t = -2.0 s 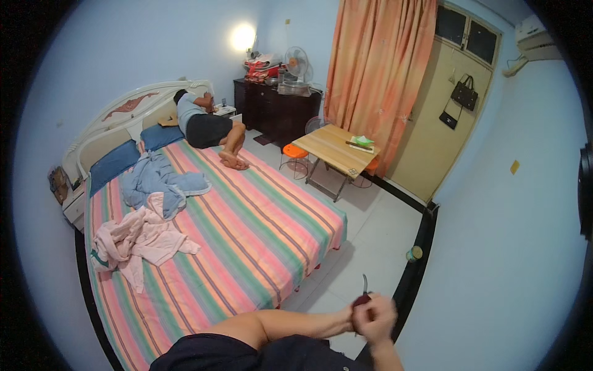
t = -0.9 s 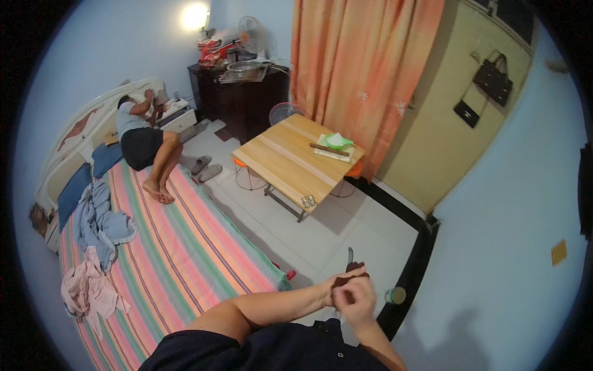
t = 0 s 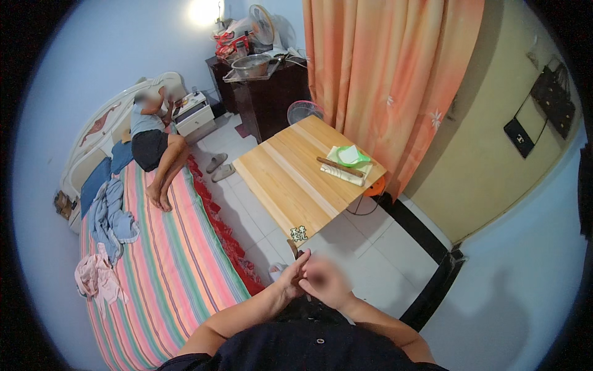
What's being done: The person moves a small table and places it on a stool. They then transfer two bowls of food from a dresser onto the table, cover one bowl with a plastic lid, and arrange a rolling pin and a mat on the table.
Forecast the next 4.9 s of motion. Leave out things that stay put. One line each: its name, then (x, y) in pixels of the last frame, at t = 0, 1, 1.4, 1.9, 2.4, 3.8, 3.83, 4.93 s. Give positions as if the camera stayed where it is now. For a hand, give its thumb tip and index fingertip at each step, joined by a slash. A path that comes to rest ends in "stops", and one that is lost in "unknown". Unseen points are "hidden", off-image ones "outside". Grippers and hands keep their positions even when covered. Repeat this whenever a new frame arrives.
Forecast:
brown cloth: (316, 278) (227, 172) (217, 135) (218, 112) (212, 95) (238, 87) (237, 85) (230, 90)
flat metal filling spatula: (294, 250) (208, 164) (201, 133) (202, 114) (199, 105) (221, 82) (221, 80) (229, 76)
left hand: (302, 252)/(323, 260) (216, 161)/(223, 167) (207, 131)/(215, 133) (208, 113)/(213, 116) (201, 103)/(208, 108) (222, 80)/(225, 79) (221, 79)/(225, 78) (230, 76)/(232, 75)
right hand: (303, 282)/(308, 275) (234, 156)/(234, 155) (222, 126)/(222, 124) (226, 101)/(226, 99) (219, 79)/(222, 78) (248, 77)/(250, 77) (247, 76)/(248, 76) (241, 83)/(244, 81)

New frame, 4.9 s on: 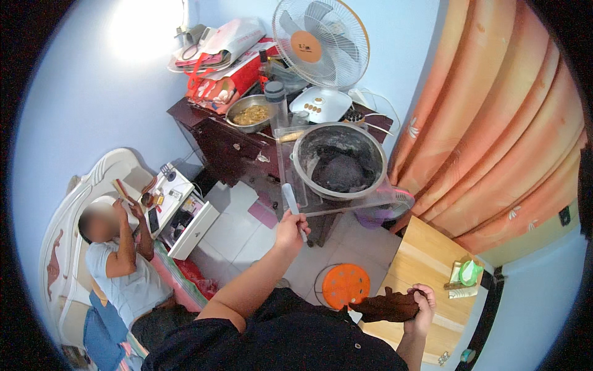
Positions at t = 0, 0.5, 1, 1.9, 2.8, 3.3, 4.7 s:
brown cloth: (386, 307) (388, 289) (421, 293) (392, 276) (404, 343) outside outside
flat metal filling spatula: (294, 210) (356, 244) (372, 266) (358, 297) (425, 309) (453, 356) outside
left hand: (299, 212)/(300, 206) (355, 261)/(357, 260) (374, 269)/(381, 272) (369, 277)/(378, 280) (418, 324)/(420, 336) (449, 365)/outside outside
right hand: (416, 294)/(419, 288) (415, 273)/(417, 268) (444, 284)/(450, 281) (422, 274)/(430, 265) (428, 344)/(426, 337) outside outside

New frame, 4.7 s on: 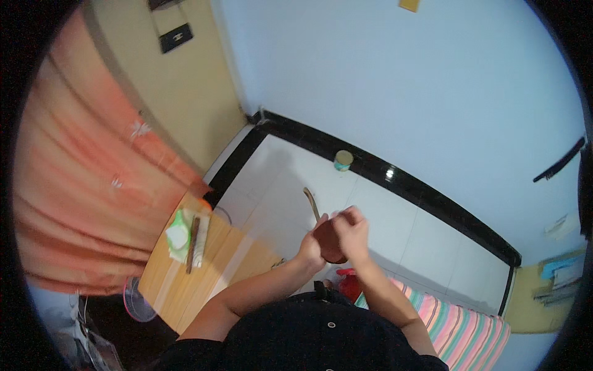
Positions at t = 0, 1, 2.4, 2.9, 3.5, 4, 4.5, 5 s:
brown cloth: (331, 241) (436, 208) outside outside outside outside outside outside
flat metal filling spatula: (313, 205) (455, 187) outside outside outside outside outside outside
left hand: (324, 215)/(337, 222) (447, 202)/(442, 209) outside outside outside outside outside outside
right hand: (334, 223)/(338, 224) (421, 198)/(427, 202) outside outside outside outside outside outside

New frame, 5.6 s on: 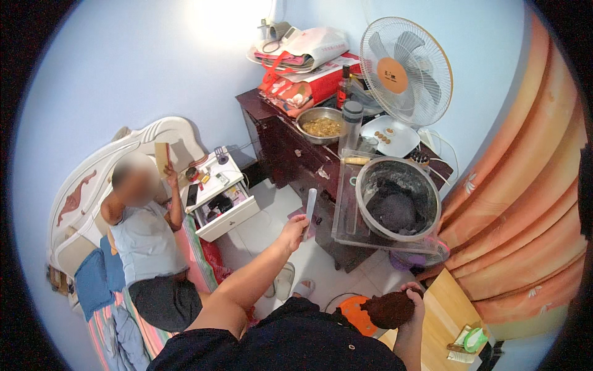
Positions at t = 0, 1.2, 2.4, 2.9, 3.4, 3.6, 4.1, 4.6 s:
brown cloth: (390, 310) (363, 275) (369, 289) (376, 369) outside outside outside outside
flat metal filling spatula: (309, 210) (335, 174) stops
large steel bowl with cloth-covered dough: (397, 199) (397, 199) (420, 213) (456, 265) (447, 301) (442, 302) (433, 308) (434, 323)
clear plastic tray: (386, 209) (381, 204) (414, 244) (426, 336) outside outside outside outside
left hand: (309, 220)/(310, 217) (358, 183)/(360, 194) (376, 201)/(377, 204) (417, 258)/(418, 257) (414, 297)/(414, 296) (411, 298)/(411, 297) (402, 310)/(402, 310) (409, 331)/(408, 331)
right hand: (410, 291)/(410, 286) (378, 253)/(376, 257) (387, 275)/(387, 270) (395, 362)/(395, 355) outside outside outside outside

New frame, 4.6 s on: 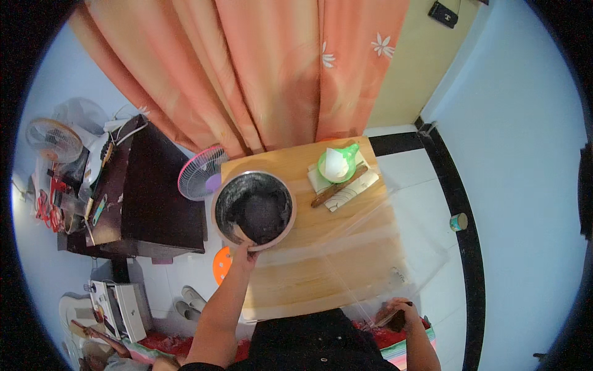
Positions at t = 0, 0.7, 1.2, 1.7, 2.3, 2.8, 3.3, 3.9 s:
brown cloth: (397, 319) (386, 309) (385, 324) (382, 321) (376, 322) (372, 321) (377, 314) (349, 359)
large steel bowl with cloth-covered dough: (253, 211) (256, 232) stops
clear plastic tray: (385, 260) (384, 257) (396, 283) (394, 279) (382, 282) (372, 281) (375, 269) (376, 261)
small wooden folding table: (313, 227) (313, 227) (313, 227) (313, 227) (308, 237) (312, 242) (311, 248) (308, 244)
left hand: (249, 241)/(252, 241) (250, 260)/(255, 255) (252, 319)/(255, 319) (293, 297)/(297, 292) (291, 298)/(294, 294) (290, 310)/(294, 304) (294, 320)/(297, 316) (323, 367)/outside
right hand: (396, 305)/(393, 299) (398, 298)/(394, 288) (398, 314)/(395, 306) (395, 312)/(393, 303) (387, 309)/(385, 306) (380, 307)/(378, 305) (388, 298)/(384, 295) (357, 347)/(343, 348)

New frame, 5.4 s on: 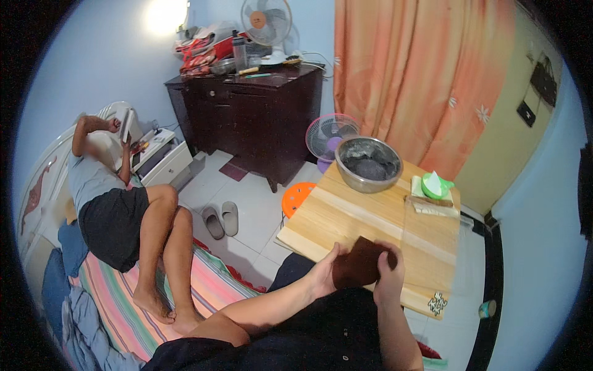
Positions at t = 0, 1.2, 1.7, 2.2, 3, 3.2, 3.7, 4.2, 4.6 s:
brown cloth: (361, 263) (262, 120) (267, 92) (267, 80) stops
small steel bowl of filling: (222, 67) (222, 67) (222, 67) (222, 67) (222, 70) (212, 71) (204, 101) (271, 171) (313, 221)
left hand: (340, 244)/(358, 247) (250, 120)/(265, 124) (255, 90)/(267, 93) (259, 80)/(258, 86) (219, 81)/(221, 82) (209, 84)/(211, 84) (186, 123)/(190, 126) (245, 191)/(246, 195) (290, 237)/(290, 232)
right hand: (378, 254)/(376, 247) (394, 207)/(389, 207) (406, 195)/(404, 194) (336, 122)/(338, 122) (324, 109)/(322, 108) (331, 105)/(326, 106) (320, 115)/(320, 117) (373, 219)/(371, 220) (347, 271)/(345, 272)

